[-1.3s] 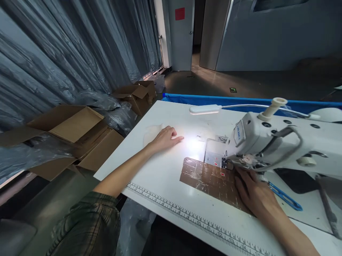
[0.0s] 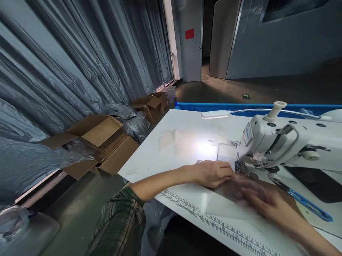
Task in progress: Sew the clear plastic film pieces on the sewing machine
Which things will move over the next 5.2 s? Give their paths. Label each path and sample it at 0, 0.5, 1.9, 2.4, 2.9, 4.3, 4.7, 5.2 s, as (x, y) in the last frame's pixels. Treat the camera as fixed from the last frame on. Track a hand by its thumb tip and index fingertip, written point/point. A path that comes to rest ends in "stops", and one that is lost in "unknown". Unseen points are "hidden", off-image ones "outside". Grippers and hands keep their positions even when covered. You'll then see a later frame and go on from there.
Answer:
clear plastic film piece: (238, 191) (242, 187) (223, 179) (219, 176) (219, 173) (218, 176) stops
left hand: (232, 183)/(236, 186) (220, 184)/(218, 180) (220, 170)/(214, 152) (215, 172)/(214, 158) (230, 155)/(228, 158) (221, 195)/(221, 201) (222, 196)/(223, 198) (224, 198)/(225, 201)
right hand: (246, 191)/(235, 187) (259, 182)/(272, 194) (242, 181)/(233, 170) (238, 185)/(229, 175) (239, 190)/(231, 182) (244, 184)/(234, 173) (247, 188)/(235, 177) (249, 188)/(237, 178)

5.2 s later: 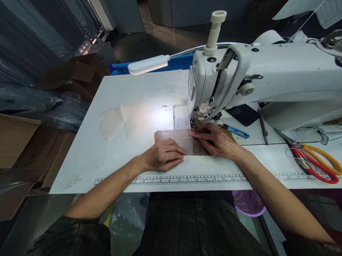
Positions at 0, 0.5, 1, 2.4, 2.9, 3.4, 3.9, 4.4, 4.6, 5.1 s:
clear plastic film piece: (176, 142) (176, 142) (179, 142) (180, 142) (182, 143) (182, 141) (181, 133) (184, 138) stops
left hand: (183, 161)/(184, 162) (183, 161)/(184, 162) (189, 139)/(190, 133) (188, 134)/(190, 126) (188, 140)/(189, 138) (190, 137)/(189, 130) (184, 129)/(183, 122) (185, 143)/(188, 140) (183, 140)/(187, 139) (185, 147)/(189, 148)
right hand: (202, 141)/(192, 136) (201, 148)/(190, 147) (201, 148)/(190, 146) (199, 142)/(189, 138) (200, 143)/(190, 137) (199, 140)/(189, 133) (207, 133)/(198, 129) (206, 133)/(200, 133) (206, 131)/(200, 130) (201, 138)/(192, 134)

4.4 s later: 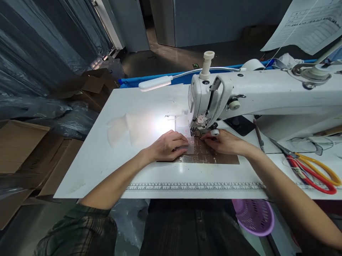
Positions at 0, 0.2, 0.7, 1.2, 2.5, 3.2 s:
clear plastic film piece: (185, 145) (183, 146) (185, 145) (182, 139) (179, 131) (178, 129)
left hand: (186, 150)/(189, 147) (185, 147)/(188, 146) (186, 154)/(190, 155) (187, 155)/(187, 154) (188, 148)/(191, 140) (188, 144)/(190, 136)
right hand: (206, 140)/(200, 141) (206, 139)/(200, 138) (201, 146)/(192, 142) (201, 147)/(192, 141) (203, 143)/(195, 139) (206, 141)/(206, 139)

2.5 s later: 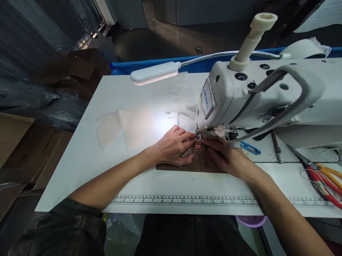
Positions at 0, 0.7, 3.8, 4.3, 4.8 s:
clear plastic film piece: (188, 144) (188, 142) (185, 129) stops
clear plastic film piece: hidden hidden (140, 135) (157, 167) (193, 194)
left hand: (193, 155)/(196, 144) (194, 150)/(195, 139) (140, 134)/(136, 140) (157, 158)/(155, 162) (193, 186)/(192, 163)
right hand: (211, 150)/(201, 143) (215, 147)/(213, 144) unknown

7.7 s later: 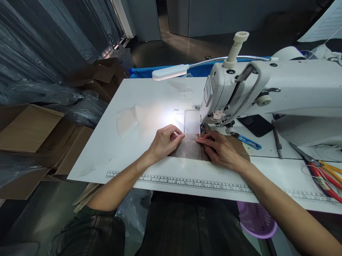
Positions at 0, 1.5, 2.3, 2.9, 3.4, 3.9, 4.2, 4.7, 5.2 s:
clear plastic film piece: (189, 146) (190, 145) (189, 146) (190, 145) (190, 146) (191, 147) (191, 147) (192, 146) (192, 139)
left hand: (183, 136)/(180, 138) (183, 140)/(182, 132) (199, 143)/(195, 139) (198, 137)/(200, 131) (198, 137)/(201, 130) (200, 138)/(201, 130) (200, 139)/(199, 141) (199, 143)/(200, 138) (198, 137)/(197, 129)
right hand: (205, 147)/(195, 143) (213, 147)/(200, 143) (210, 155)/(199, 152) (208, 149)/(199, 143) (208, 148)/(199, 141) (208, 148)/(198, 141) (208, 148)/(198, 141) (209, 147)/(200, 138) (212, 144)/(204, 135)

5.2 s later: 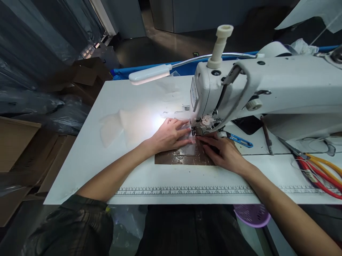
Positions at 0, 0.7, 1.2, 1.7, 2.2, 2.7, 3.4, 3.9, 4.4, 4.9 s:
clear plastic film piece: (184, 144) (186, 145) (185, 147) (187, 147) (187, 147) (185, 145) (184, 143) (184, 141) (184, 139) (181, 127)
left hand: (190, 141)/(189, 132) (190, 150)/(188, 152) (190, 155)/(191, 149) (191, 150)/(191, 151) (191, 152)/(190, 153) (190, 156)/(191, 152) (189, 153)/(191, 143) (189, 151)/(191, 137) (189, 150)/(189, 134) (188, 136)/(189, 117)
right hand: (205, 148)/(196, 138) (205, 143)/(199, 144) (196, 153)/(193, 154) (204, 143)/(197, 139) (201, 148)/(193, 140) (201, 147)/(193, 140) (201, 147)/(193, 141) (203, 145)/(195, 138) (209, 138)/(206, 138) (207, 142)/(204, 138)

